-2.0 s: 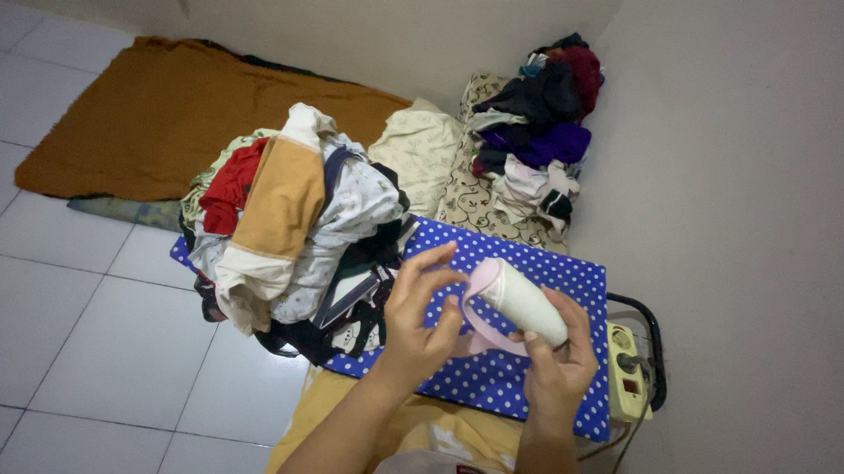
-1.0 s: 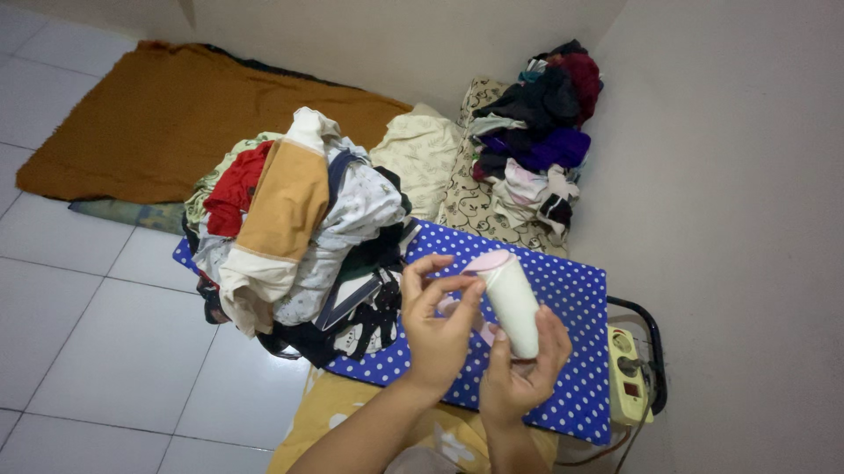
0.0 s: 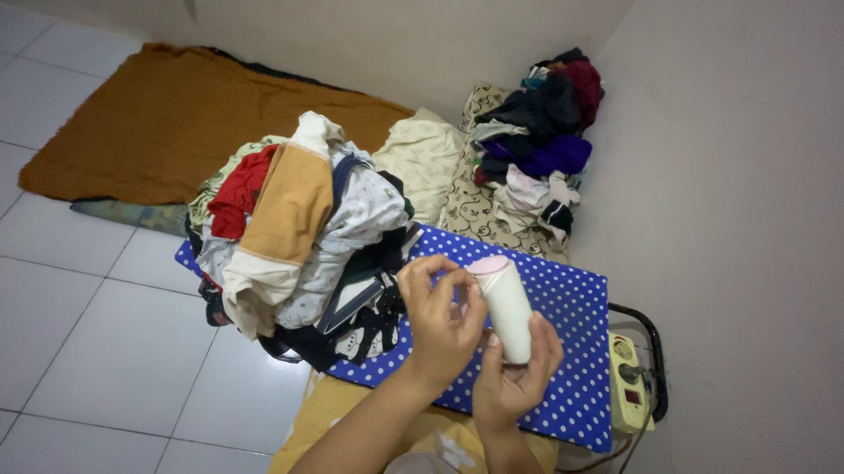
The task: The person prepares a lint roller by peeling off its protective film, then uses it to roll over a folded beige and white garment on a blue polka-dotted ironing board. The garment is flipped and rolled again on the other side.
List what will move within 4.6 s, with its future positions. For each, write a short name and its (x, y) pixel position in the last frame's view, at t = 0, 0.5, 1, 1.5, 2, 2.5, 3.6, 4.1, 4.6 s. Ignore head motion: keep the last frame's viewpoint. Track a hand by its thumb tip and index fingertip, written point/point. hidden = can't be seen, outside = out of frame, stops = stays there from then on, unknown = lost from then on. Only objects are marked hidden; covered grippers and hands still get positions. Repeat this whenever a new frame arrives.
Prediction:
pink lint roller: (504, 309) (512, 307) (511, 316) (508, 318) (509, 316) (512, 314) (513, 320) (522, 313) (513, 312)
left hand: (476, 289)/(468, 282) (475, 297)/(462, 256) (486, 303)/(485, 268) (484, 307)/(482, 268) (485, 305)/(484, 268) (487, 304)/(487, 269) (481, 305)/(480, 274) (493, 309)/(488, 295) (483, 300)/(479, 297)
right hand: (496, 339)/(536, 318) (510, 336)/(543, 310) (509, 344)/(545, 318) (505, 347)/(544, 322) (507, 345)/(542, 319) (507, 343)/(541, 317) (520, 346)/(548, 316) (519, 342)/(553, 317) (505, 342)/(542, 324)

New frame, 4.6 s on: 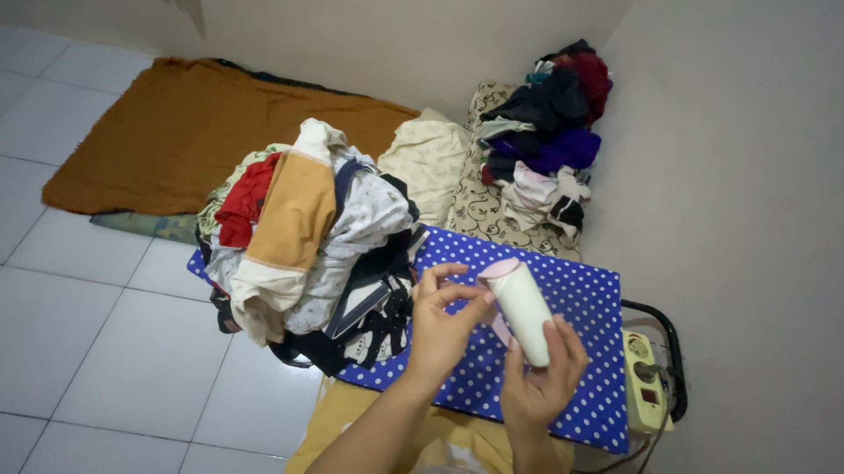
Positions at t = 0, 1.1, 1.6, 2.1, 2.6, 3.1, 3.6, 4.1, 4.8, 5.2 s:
pink lint roller: (521, 312) (523, 310) (523, 310) (521, 309) (526, 309) (508, 308) (511, 299) (535, 297) (510, 305) (512, 307)
left hand: (490, 301)/(486, 298) (498, 307)/(484, 294) (496, 299)/(489, 292) (494, 298)/(484, 296) (459, 277)/(464, 272) (491, 302)/(479, 295) (488, 293)/(481, 287) (458, 277)/(464, 276) (461, 334)/(468, 326) (495, 318)/(484, 280)
right hand: (514, 343)/(550, 324) (526, 336)/(551, 312) (519, 338)/(551, 313) (525, 335)/(554, 311) (546, 333)/(555, 309) (518, 337)/(534, 316) (516, 330)/(538, 310) (559, 325)/(570, 308) (531, 324)/(545, 306) (530, 324)/(544, 303)

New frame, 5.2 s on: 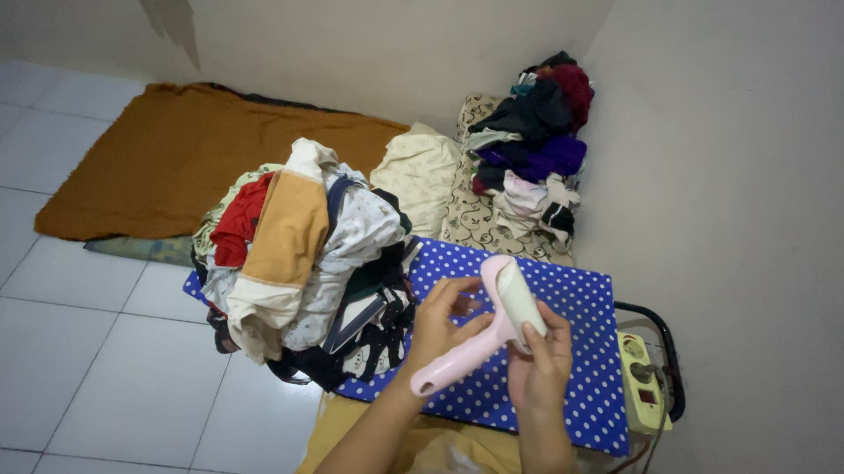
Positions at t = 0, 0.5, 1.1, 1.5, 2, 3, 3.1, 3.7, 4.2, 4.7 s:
white lint roller film: hidden hidden hidden hidden hidden hidden hidden (481, 290) (486, 285) (492, 275)
left hand: (492, 320)/(479, 283) (488, 301)/(477, 281) (485, 301)/(473, 287) (480, 299)/(483, 289) (482, 301)/(481, 294) (477, 292)/(478, 290) (478, 294)/(480, 291) (458, 280)/(462, 282) (436, 273)/(442, 261) (454, 319)/(469, 300)
right hand: (528, 326)/(541, 305) (526, 337)/(544, 316) (521, 340)/(541, 318) (527, 340)/(544, 319) (525, 340)/(544, 319) (519, 335)/(534, 316) (511, 334)/(528, 312) (528, 321)/(495, 311) (544, 319)/(513, 306) (500, 342)/(523, 313)

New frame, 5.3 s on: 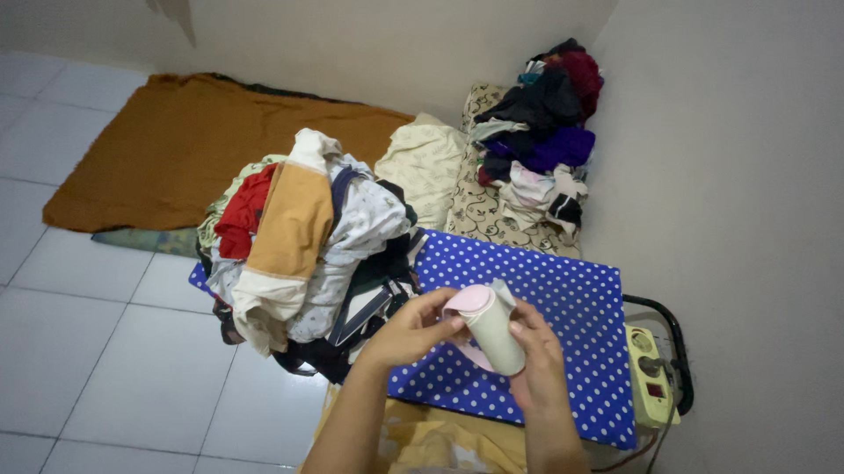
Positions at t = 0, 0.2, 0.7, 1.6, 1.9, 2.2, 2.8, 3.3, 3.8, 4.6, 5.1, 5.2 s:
pink lint roller: (489, 329) (488, 335) (483, 315) (450, 283) (437, 275) (431, 275) (417, 284) (460, 279) (480, 324) (491, 304) stops
white lint roller film: (504, 294) (512, 303) (515, 305) (465, 318) (461, 319) (474, 317) (551, 323) (546, 342) (517, 366) (515, 351) stops
left hand: (461, 321)/(472, 306) (456, 326)/(473, 310) (468, 296)/(470, 294) (419, 255)/(428, 275) (395, 253)/(410, 275) (383, 255)/(400, 277) (372, 254)/(407, 245) (412, 263)/(421, 280) (457, 283)/(453, 260) (477, 307)/(470, 288) (471, 307)/(468, 292) (473, 312)/(471, 299)
right hand: (515, 325)/(505, 301) (514, 315)/(511, 307) (524, 316)/(526, 310) (493, 348)/(486, 331) (492, 347)/(487, 335) (496, 343)/(490, 337) (573, 320)/(581, 318) (559, 292)/(553, 289) (489, 344)/(485, 314) (485, 335)/(504, 302) (483, 341)/(502, 306) (483, 341)/(498, 315)

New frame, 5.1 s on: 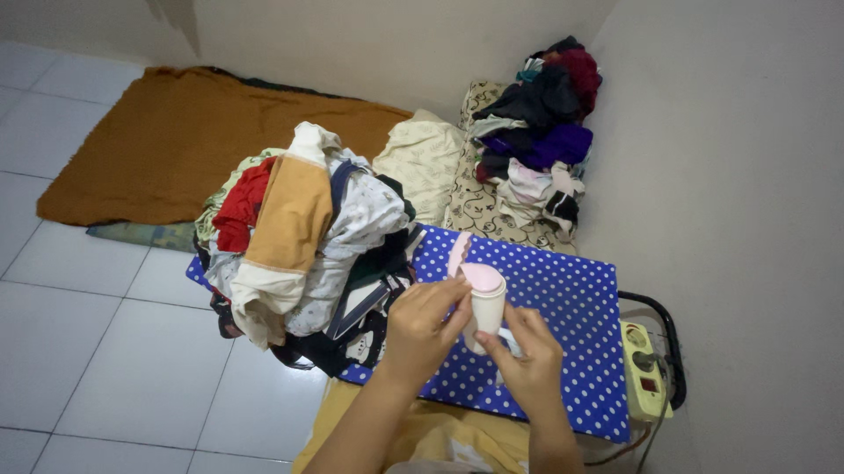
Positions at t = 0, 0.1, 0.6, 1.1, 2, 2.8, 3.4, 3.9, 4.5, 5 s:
pink lint roller: (484, 304) (486, 303) (498, 304) (503, 306) (499, 314) stops
white lint roller film: (508, 348) (507, 347) (525, 346) (531, 347) (528, 354) (527, 356) stops
left hand: (469, 300)/(467, 285) (471, 305)/(470, 291) (481, 307)/(476, 293) (482, 309)/(478, 299) (478, 317)/(487, 287) (469, 309)/(471, 291) (479, 317)/(476, 302) (483, 307)/(480, 296) (476, 301)/(474, 285) (476, 304)/(477, 295)
right hand: (480, 335)/(499, 301) (480, 335)/(495, 309) (494, 332)/(514, 297) (498, 336)/(524, 302) (494, 345)/(519, 309) (490, 348)/(514, 313) (494, 342)/(522, 310) (494, 340)/(521, 310) (489, 339)/(514, 306) (491, 338)/(512, 307)

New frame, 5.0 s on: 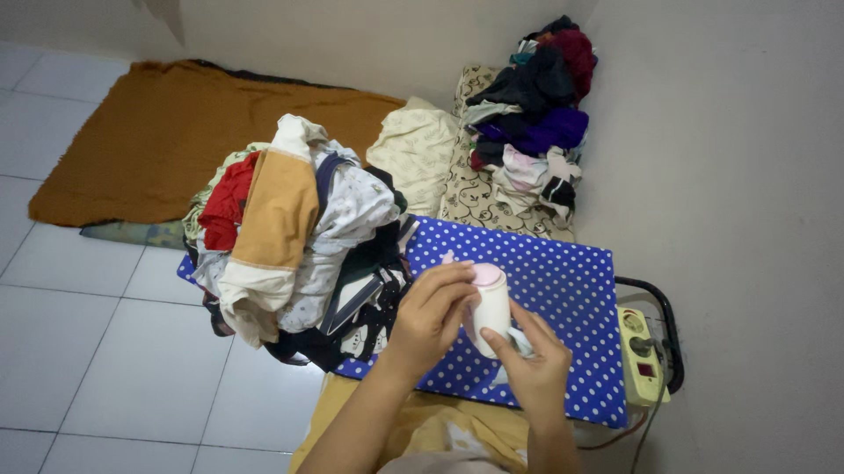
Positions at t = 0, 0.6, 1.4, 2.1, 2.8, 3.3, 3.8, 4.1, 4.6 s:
pink lint roller: (489, 307) (522, 305) (507, 301) (500, 300) (499, 300) (495, 299) (498, 302) stops
white lint roller film: (517, 348) (534, 375) (519, 365) (525, 346) (525, 346) (522, 345) stops
left hand: (470, 298)/(470, 289) (474, 295)/(481, 282) (459, 275)/(473, 268) (479, 292)/(481, 282) (479, 294)/(479, 287) (476, 287)/(478, 284) (479, 299)/(479, 288) (481, 302)/(481, 293) (475, 294)/(477, 291)
right hand: (486, 331)/(507, 299) (537, 327)/(532, 300) (510, 322)/(519, 295) (494, 328)/(517, 297) (493, 329)/(514, 296) (493, 329)/(511, 299) (494, 332)/(513, 300) (494, 333)/(512, 301) (490, 337)/(508, 304)

